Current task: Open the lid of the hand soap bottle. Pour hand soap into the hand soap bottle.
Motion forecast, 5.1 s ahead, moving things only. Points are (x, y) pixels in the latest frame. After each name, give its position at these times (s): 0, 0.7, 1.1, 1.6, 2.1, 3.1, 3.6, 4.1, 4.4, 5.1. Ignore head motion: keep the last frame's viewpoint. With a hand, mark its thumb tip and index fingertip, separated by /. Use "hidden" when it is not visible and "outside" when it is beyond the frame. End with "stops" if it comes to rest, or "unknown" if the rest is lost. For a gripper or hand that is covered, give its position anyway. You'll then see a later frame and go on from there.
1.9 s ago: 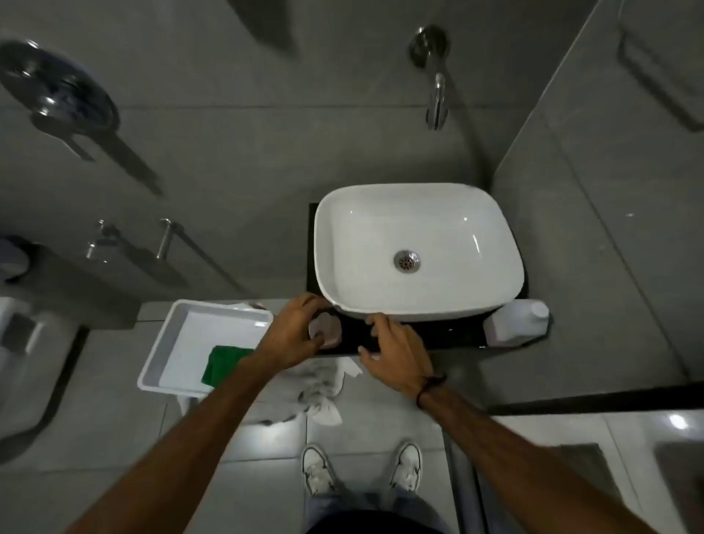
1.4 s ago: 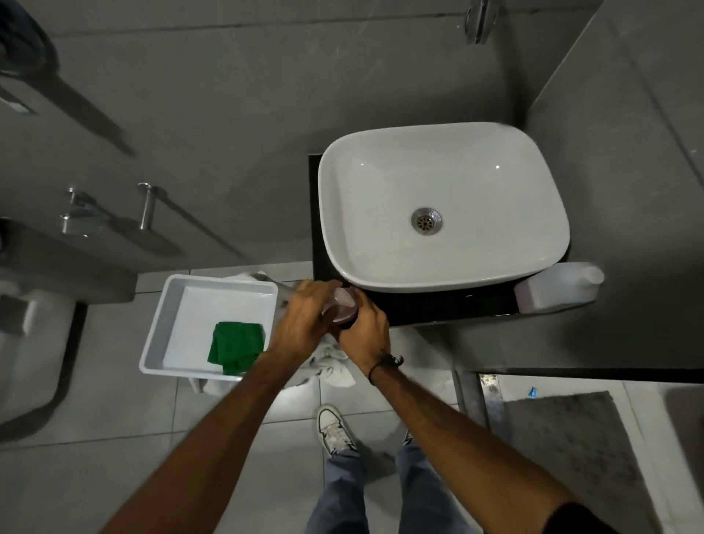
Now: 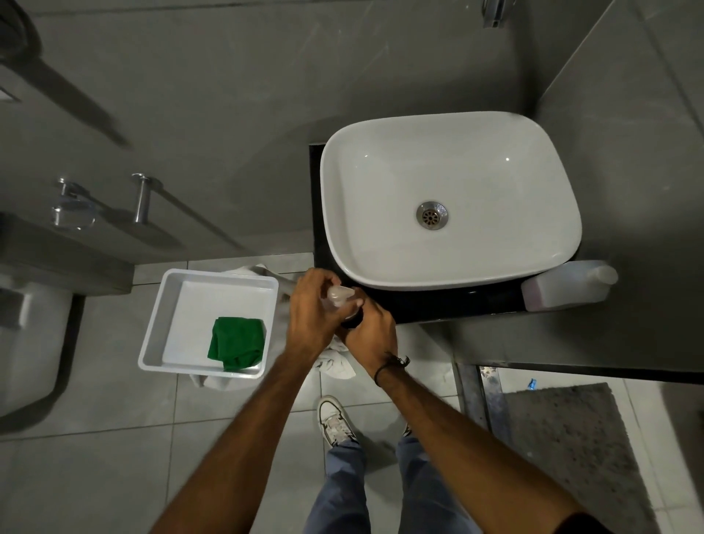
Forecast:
white soap pump with tube: (339, 295) (303, 282) (406, 313) (408, 304) (413, 298) stops
large white soap refill bottle: (567, 285) (567, 285) (567, 285) (570, 287) (572, 289) (514, 348) (521, 342) (532, 349) (552, 371) (494, 358)
small white screw cap: (605, 276) (605, 276) (605, 276) (604, 275) (604, 276) hidden hidden (532, 314) (501, 304) (482, 303)
left hand: (357, 304)/(339, 285) (325, 286)/(301, 274) (425, 313)/(393, 308) (421, 303)/(406, 300) (428, 311)/(392, 301) (538, 330)/(508, 304) (545, 341)/(509, 324) (547, 309)/(510, 319) (492, 311)/(491, 301) (364, 352)/(336, 350)
right hand: (331, 324)/(350, 292) (326, 329)/(358, 289) (444, 352)/(464, 329) (547, 304)/(602, 294) (548, 300)/(590, 294) (506, 373)/(521, 337) (516, 372)/(531, 335) (527, 375)/(544, 344) (543, 396)/(565, 364) (491, 392)/(506, 358)

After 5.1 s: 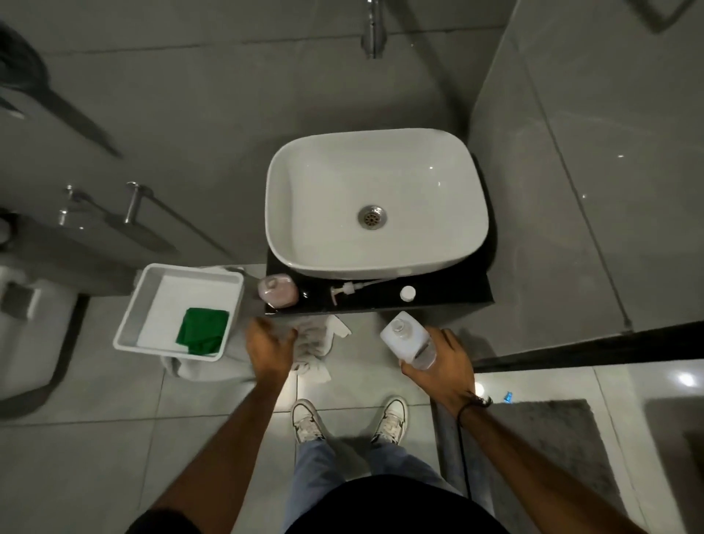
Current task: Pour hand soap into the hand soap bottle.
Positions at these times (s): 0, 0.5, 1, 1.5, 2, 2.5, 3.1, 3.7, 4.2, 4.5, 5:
small pink hand soap bottle: (279, 291) (281, 297) (250, 282) (238, 273) (241, 274) (242, 274) (245, 274) (248, 274) (252, 277) (274, 285) (281, 289)
large white soap refill bottle: (408, 339) (357, 314) (289, 265) (269, 247) (277, 234) (280, 235) (281, 235) (286, 237) (294, 257) (323, 288) (363, 309)
left hand: (295, 331)/(272, 328) (295, 305)/(275, 290) (266, 294)/(238, 277) (250, 289)/(217, 265) (255, 289)/(222, 266) (257, 292)/(224, 268) (259, 291)/(227, 267) (264, 291)/(231, 265) (264, 295)/(241, 267) (279, 301)/(268, 275) (279, 323)/(256, 296)
right hand: (400, 368)/(419, 339) (348, 342)/(367, 301) (300, 297)/(294, 240) (284, 278)/(269, 226) (300, 275)/(272, 228) (304, 280)/(276, 232) (306, 279)/(277, 230) (308, 274)/(277, 227) (293, 289)/(300, 237) (309, 311)/(335, 267) (346, 327)/(379, 291)

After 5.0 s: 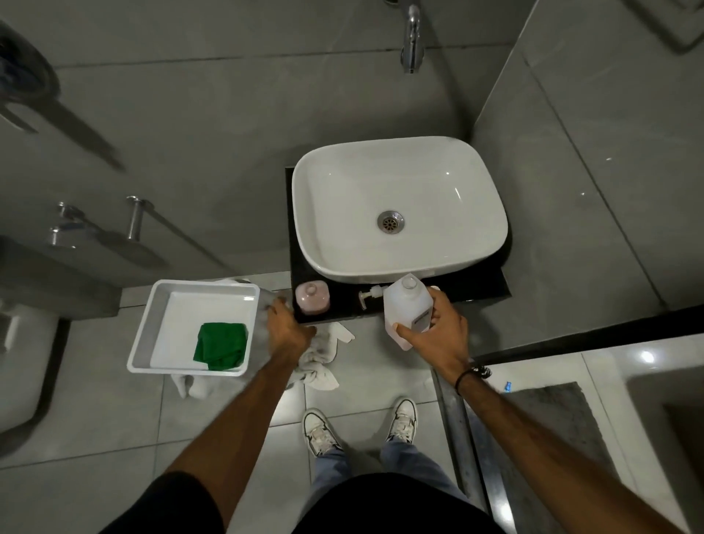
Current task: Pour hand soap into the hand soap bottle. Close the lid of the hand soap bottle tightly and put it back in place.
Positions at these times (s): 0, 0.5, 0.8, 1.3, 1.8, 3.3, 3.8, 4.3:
white soap pump with tube: (375, 292) (375, 292) (375, 292) (375, 292) (375, 292) (389, 298) (320, 306) (274, 292)
large white soap refill bottle: (407, 309) (485, 330) (501, 332) (484, 326) (482, 325) (499, 270) (494, 273) (494, 273)
small white screw cap: (435, 290) (455, 288) hidden hidden hidden (523, 259) (516, 258) (516, 258)
left hand: (316, 331)/(289, 305) (439, 311)/(441, 298) (436, 305)/(440, 301) (493, 307)/(473, 305) (482, 310)/(479, 300) (386, 299)/(384, 295) (336, 314)/(326, 297) (287, 297)/(280, 277)
right hand: (394, 328)/(421, 291) (475, 348)/(500, 319) (492, 352)/(514, 322) (484, 345)/(491, 317) (484, 347)/(493, 317) (486, 283)/(528, 266) (423, 323)/(440, 314) (329, 325)/(341, 301)

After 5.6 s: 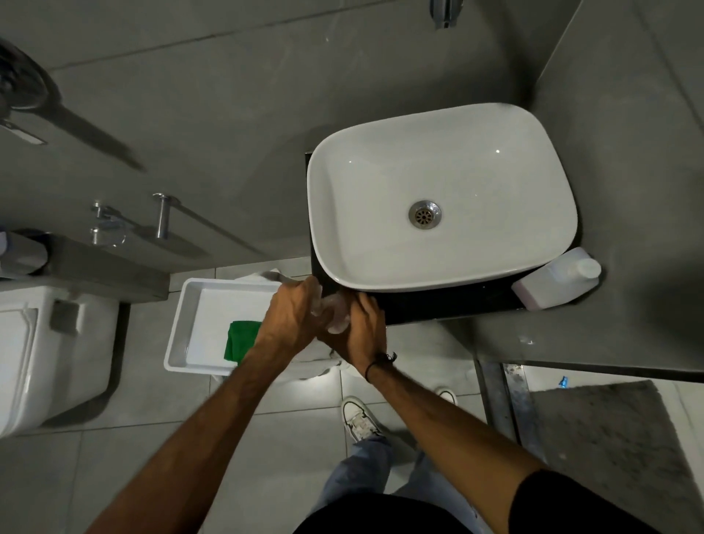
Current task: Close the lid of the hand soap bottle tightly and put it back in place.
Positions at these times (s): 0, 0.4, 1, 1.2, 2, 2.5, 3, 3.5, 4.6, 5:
small pink hand soap bottle: (336, 314) (351, 333) (388, 346) (398, 349) (409, 355) (409, 356) (406, 358) (409, 356) (383, 341) (336, 310)
white soap pump with tube: (317, 303) (323, 335) (378, 354) (390, 356) (406, 364) (405, 370) (401, 366) (394, 351) (370, 337) (326, 300)
left hand: (325, 305)/(313, 301) (347, 341)/(327, 309) (371, 355)/(378, 343) (398, 350)/(382, 326) (397, 356)/(392, 345) (408, 370)/(399, 332) (400, 354)/(385, 352) (406, 342)/(372, 352) (391, 362)/(376, 336) (333, 324)/(326, 292)
right hand: (316, 335)/(339, 299) (339, 365)/(352, 319) (381, 385)/(393, 337) (390, 385)/(399, 332) (404, 394)/(415, 342) (401, 393)/(413, 341) (401, 398)/(409, 342) (405, 392)/(410, 335) (379, 364)/(383, 325) (348, 332)/(340, 308)

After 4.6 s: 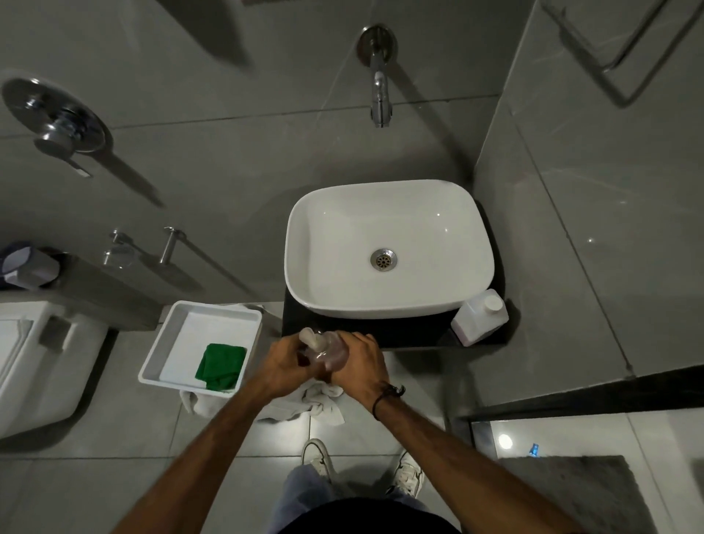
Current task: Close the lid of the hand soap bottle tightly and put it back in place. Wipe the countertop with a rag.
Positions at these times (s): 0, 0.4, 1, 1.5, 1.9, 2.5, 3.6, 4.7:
small pink hand soap bottle: (329, 352) (297, 328) stops
white soap pump with tube: (315, 342) (288, 316) stops
large white soap refill bottle: (480, 318) (480, 318) (480, 318) (480, 318) (465, 330) (271, 393) (167, 346) (167, 346)
small white screw cap: (493, 303) (493, 303) (493, 303) (494, 303) (467, 319) (251, 388) (145, 337) (145, 337)
green rag: (221, 366) (221, 366) (221, 366) (221, 366) (221, 366) (221, 366) (220, 364) (329, 388)
left hand: (330, 368)/(322, 346) (291, 338)/(290, 312) (289, 369)/(283, 359) (430, 344)/(425, 331) (487, 349)/(462, 312) (286, 401)/(256, 383) (199, 357)/(182, 368) (322, 382)/(319, 374)
right hand: (321, 371)/(331, 339) (303, 347)/(300, 326) (360, 362)/(361, 349) (457, 343)/(500, 320) (457, 351)/(477, 345) (324, 393)/(341, 338) (295, 379)/(327, 341) (326, 387)/(328, 381)

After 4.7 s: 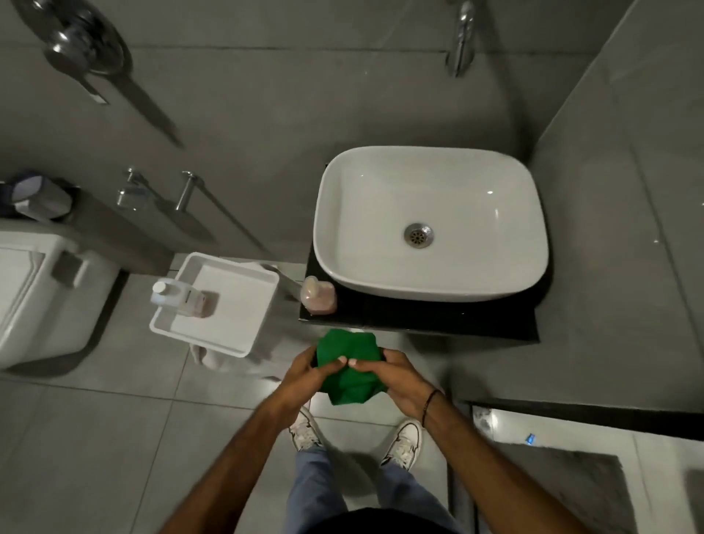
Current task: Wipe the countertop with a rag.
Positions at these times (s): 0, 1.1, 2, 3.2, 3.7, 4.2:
small pink hand soap bottle: (319, 297) (271, 298) (299, 303) (299, 293) (323, 297) (323, 297)
white soap pump with tube: (311, 288) (257, 290) (286, 294) (288, 285) (317, 289) (317, 289)
green rag: (349, 366) (393, 320) (455, 324) (341, 331) (373, 377) (297, 348)
left hand: (345, 360)/(340, 350) (279, 311)/(266, 295) (312, 315)/(296, 299) (308, 306)/(297, 285) (325, 319)/(308, 278) (291, 349)/(287, 339)
right hand: (349, 366)/(350, 359) (380, 344)/(386, 307) (459, 353)/(450, 311) (356, 354)/(328, 332) (379, 382)/(371, 364) (307, 342)/(323, 323)

